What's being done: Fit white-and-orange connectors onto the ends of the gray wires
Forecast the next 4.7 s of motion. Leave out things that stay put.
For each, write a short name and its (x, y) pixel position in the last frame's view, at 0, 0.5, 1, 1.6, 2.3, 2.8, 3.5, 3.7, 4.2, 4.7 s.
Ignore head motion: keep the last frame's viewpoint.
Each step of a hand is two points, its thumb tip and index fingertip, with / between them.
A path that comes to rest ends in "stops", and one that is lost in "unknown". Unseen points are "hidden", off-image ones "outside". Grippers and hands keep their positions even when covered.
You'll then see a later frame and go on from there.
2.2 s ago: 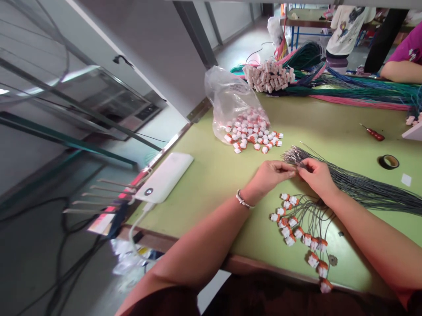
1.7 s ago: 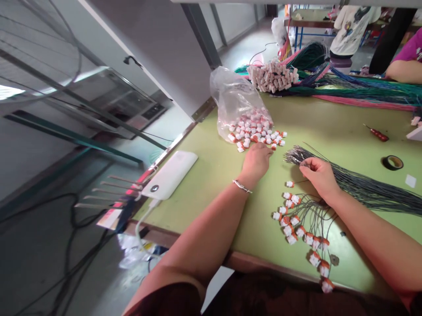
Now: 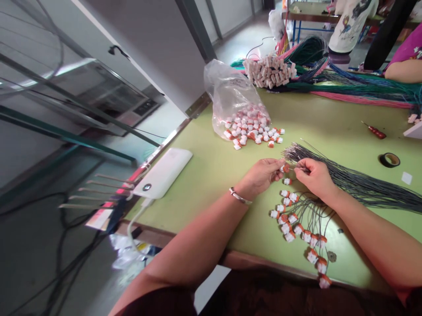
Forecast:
white-and-orange connector: (284, 169) (289, 165) (292, 167) (293, 168) (291, 166) (294, 168) (293, 168) (294, 169) (287, 177) (287, 177)
left hand: (288, 161)/(287, 170) (291, 167)/(289, 164) (295, 168)/(293, 166) (296, 169)/(294, 167) (294, 166)/(292, 163) (297, 168)/(295, 167) (296, 168)/(294, 168) (298, 168)/(295, 169) (273, 153)/(281, 154) (272, 151)/(276, 150)
right hand: (295, 170)/(297, 173) (296, 169)/(295, 169) (296, 171)/(295, 171) (297, 173)/(298, 173) (299, 172)/(299, 172) (297, 173)/(298, 173) (297, 172)/(297, 173) (296, 172)/(298, 173) (298, 165)/(297, 163) (299, 170)/(300, 171)

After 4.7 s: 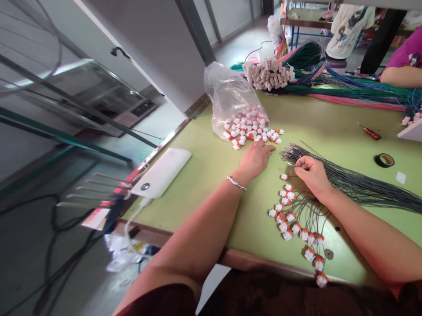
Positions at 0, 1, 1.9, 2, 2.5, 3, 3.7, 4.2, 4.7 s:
white-and-orange connector: (269, 148) (284, 163) (287, 165) (287, 165) (292, 168) (288, 167) (277, 175) (279, 181) (279, 181)
white-and-orange connector: hidden hidden hidden hidden hidden hidden hidden (252, 142) (284, 166)
gray wire: (297, 165) (293, 163) (295, 165) (295, 165) (296, 168) (297, 165) (293, 178) hidden hidden
gray wire: hidden hidden hidden hidden hidden hidden (300, 159) (296, 162) (294, 165)
left hand: (270, 151)/(275, 150) (287, 162)/(287, 163) (289, 165)/(285, 164) (289, 165)/(285, 165) (296, 172)/(290, 170) (293, 167)/(287, 166) (280, 178)/(281, 178) (257, 148)/(261, 151) (288, 160)/(285, 166)

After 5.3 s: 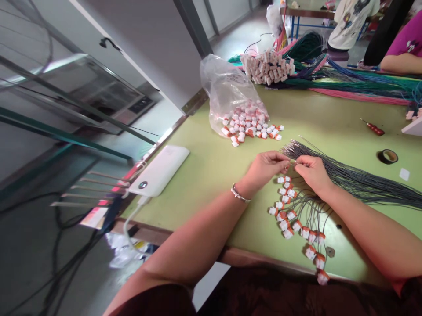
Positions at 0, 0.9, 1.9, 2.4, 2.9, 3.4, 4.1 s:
white-and-orange connector: (287, 165) (290, 167) (293, 196) (279, 180) (279, 180) (279, 180) hidden
white-and-orange connector: hidden hidden (234, 143) (239, 142) (284, 161) (286, 163) (291, 165)
gray wire: (295, 162) (296, 166) (304, 185) (296, 179) (296, 179) hidden hidden
left hand: (291, 164)/(290, 163) (296, 166)/(291, 168) (296, 195)/(295, 194) (241, 145)/(243, 141) (285, 162)/(286, 159) (287, 163)/(287, 161) (292, 164)/(287, 163)
right hand: (296, 168)/(299, 173) (295, 169)/(296, 170) (302, 153)/(299, 153) (297, 162)/(298, 162) (298, 163)/(296, 168) (296, 169)/(297, 172) (294, 169)/(294, 168)

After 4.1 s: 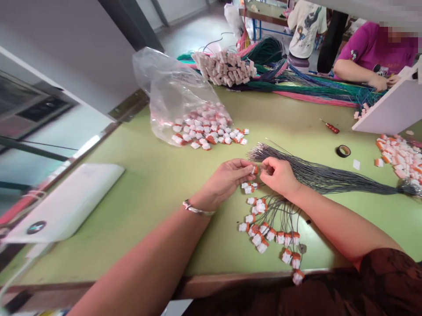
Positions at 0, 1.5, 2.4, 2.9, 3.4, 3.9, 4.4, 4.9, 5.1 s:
right hand: (262, 173)/(263, 172) (257, 178)/(263, 169) (254, 177)/(258, 173) (265, 172)/(266, 171) stops

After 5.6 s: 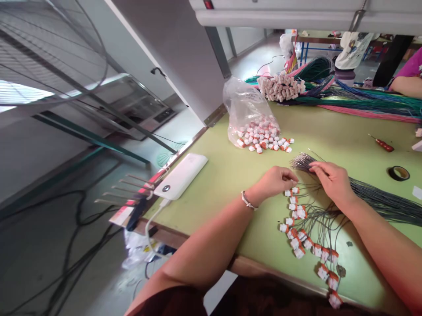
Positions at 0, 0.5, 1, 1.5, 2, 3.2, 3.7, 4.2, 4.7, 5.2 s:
white-and-orange connector: hidden hidden hidden hidden (269, 153) (296, 174) (299, 176) (302, 176) (302, 179) (293, 185)
gray wire: hidden hidden (309, 173) (306, 174) (307, 175) (305, 177) (305, 176) (307, 176) (307, 178) (304, 190)
left hand: (297, 185)/(299, 185) (260, 154)/(265, 155) (260, 152)/(266, 152) (263, 150)/(264, 147) (272, 155)/(270, 156) (296, 168)/(297, 172) (301, 173)/(302, 175) (303, 175)/(302, 175) (306, 176)/(301, 177) (287, 174)/(285, 174)
right hand: (315, 167)/(310, 167) (311, 175)/(303, 168) (307, 175)/(308, 176) (305, 178)/(305, 178) (304, 178)/(305, 179) (308, 181)/(308, 184) (308, 181)/(310, 185) (306, 180)/(307, 181) (303, 180)/(306, 181) (307, 173)/(305, 172)

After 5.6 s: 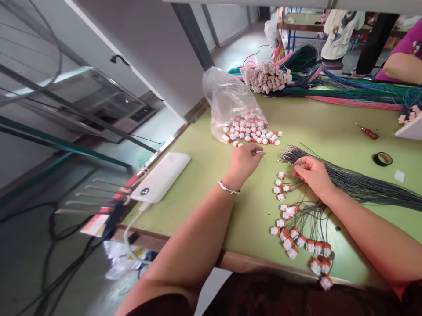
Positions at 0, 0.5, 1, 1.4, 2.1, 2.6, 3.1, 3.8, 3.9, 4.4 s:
white-and-orange connector: (258, 152) (284, 166) (285, 168) (289, 166) (291, 168) (288, 177) (285, 173) (285, 173) (285, 173) hidden
white-and-orange connector: (242, 146) (242, 146) (242, 146) (242, 146) (242, 146) (242, 146) (254, 151) (283, 161) (284, 161) (286, 168)
gray wire: (295, 164) (296, 168) (294, 169) (295, 167) (297, 168) (297, 177) hidden hidden hidden hidden
left hand: (265, 154)/(265, 154) (285, 163)/(285, 165) (284, 167)/(284, 165) (288, 171)/(289, 171) (293, 172)/(290, 170) (287, 178)/(291, 180) (258, 157)/(265, 155) (286, 159)/(283, 160) (288, 159)/(286, 162) (292, 160)/(288, 172)
right hand: (295, 167)/(294, 167) (296, 171)/(297, 172) (295, 172)/(295, 175) (296, 172)/(295, 177) (298, 172)/(298, 171) (297, 169)/(297, 173) (294, 167)/(297, 164) (294, 172)/(295, 172) (295, 172)/(296, 173) (298, 174)/(298, 176)

